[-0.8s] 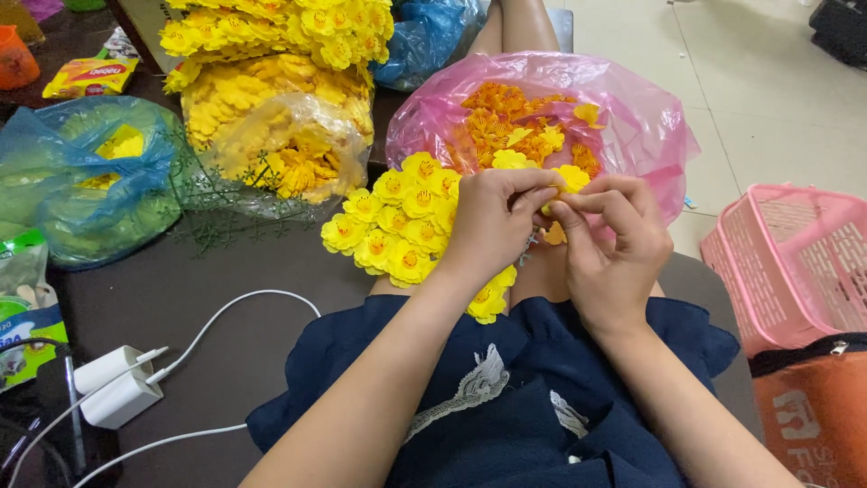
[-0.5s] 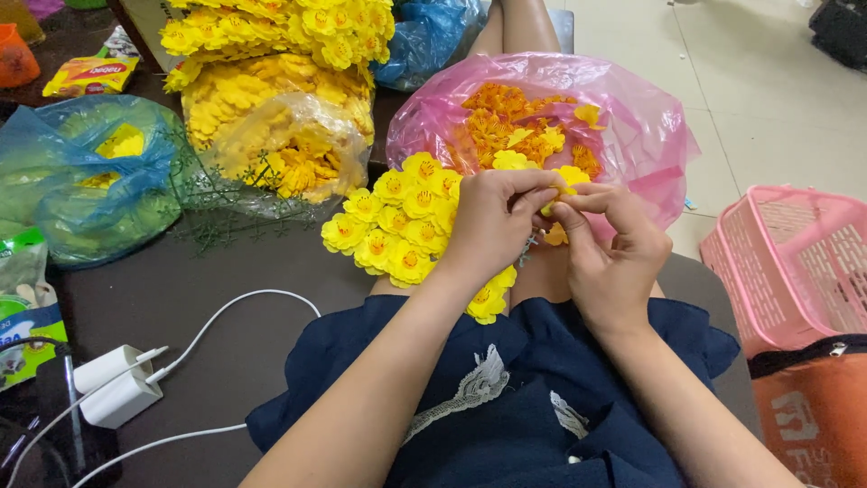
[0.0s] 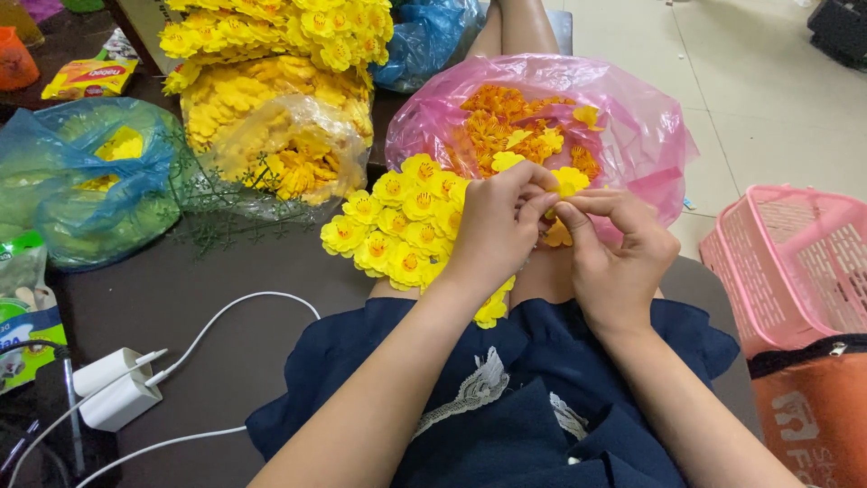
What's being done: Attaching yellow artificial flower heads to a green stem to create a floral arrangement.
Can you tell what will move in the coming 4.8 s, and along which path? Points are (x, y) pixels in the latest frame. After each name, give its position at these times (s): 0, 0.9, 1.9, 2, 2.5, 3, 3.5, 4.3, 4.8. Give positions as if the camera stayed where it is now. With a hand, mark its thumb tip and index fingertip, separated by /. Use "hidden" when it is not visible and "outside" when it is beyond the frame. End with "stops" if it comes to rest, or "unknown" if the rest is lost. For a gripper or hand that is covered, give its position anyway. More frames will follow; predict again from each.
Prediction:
yellow fabric flower head: hidden hidden hidden hidden hidden hidden hidden (559, 141) (560, 195)
left hand: (553, 192)/(558, 187) (554, 195)/(559, 193) (557, 197)/(561, 193) (560, 199)/(565, 193) (549, 190)/(548, 173) (547, 201)/(549, 176) (553, 193)/(537, 163) (564, 138)/(557, 126) (559, 181)/(565, 171)
right hand: (561, 200)/(568, 199) (560, 202)/(569, 204) (572, 197)/(580, 200) (575, 198)/(584, 199) (601, 181)/(595, 176) (555, 199)/(570, 178) (560, 197)/(579, 176) (570, 207)/(573, 195) (575, 206)/(585, 192)

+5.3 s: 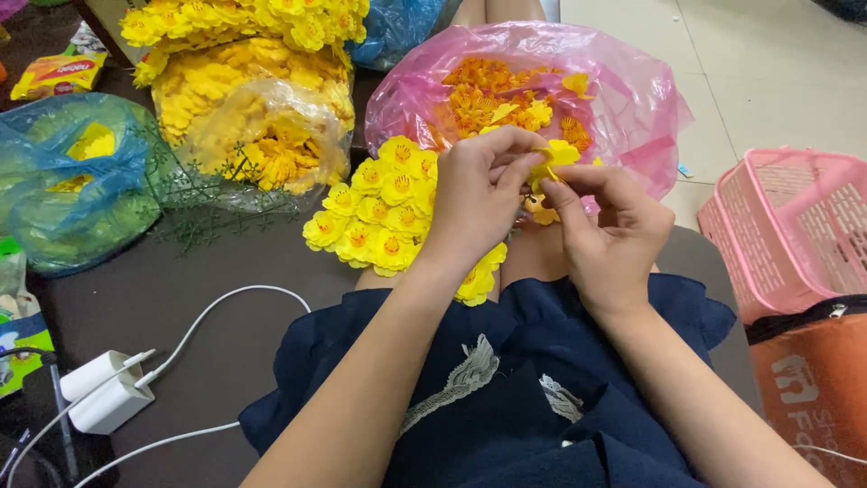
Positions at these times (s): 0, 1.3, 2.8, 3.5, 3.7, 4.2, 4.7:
yellow fabric flower head: (545, 165) (551, 166) (555, 168) (625, 153) (642, 152) (610, 151) (595, 160)
yellow fabric petal layer: (564, 150) (564, 150) (564, 150) (564, 150) (580, 153) (576, 155) (569, 170)
left hand: (538, 153)/(549, 143) (536, 163)/(554, 152) (522, 164)/(547, 147) (560, 153)/(565, 139) (576, 164)/(574, 149) (566, 161)/(573, 141) (569, 173)/(557, 154)
right hand: (552, 179)/(562, 167) (554, 173)/(569, 169) (539, 169)/(552, 140) (624, 147)/(623, 136) (639, 148)/(641, 138) (590, 166)/(616, 133) (586, 173)/(599, 142)

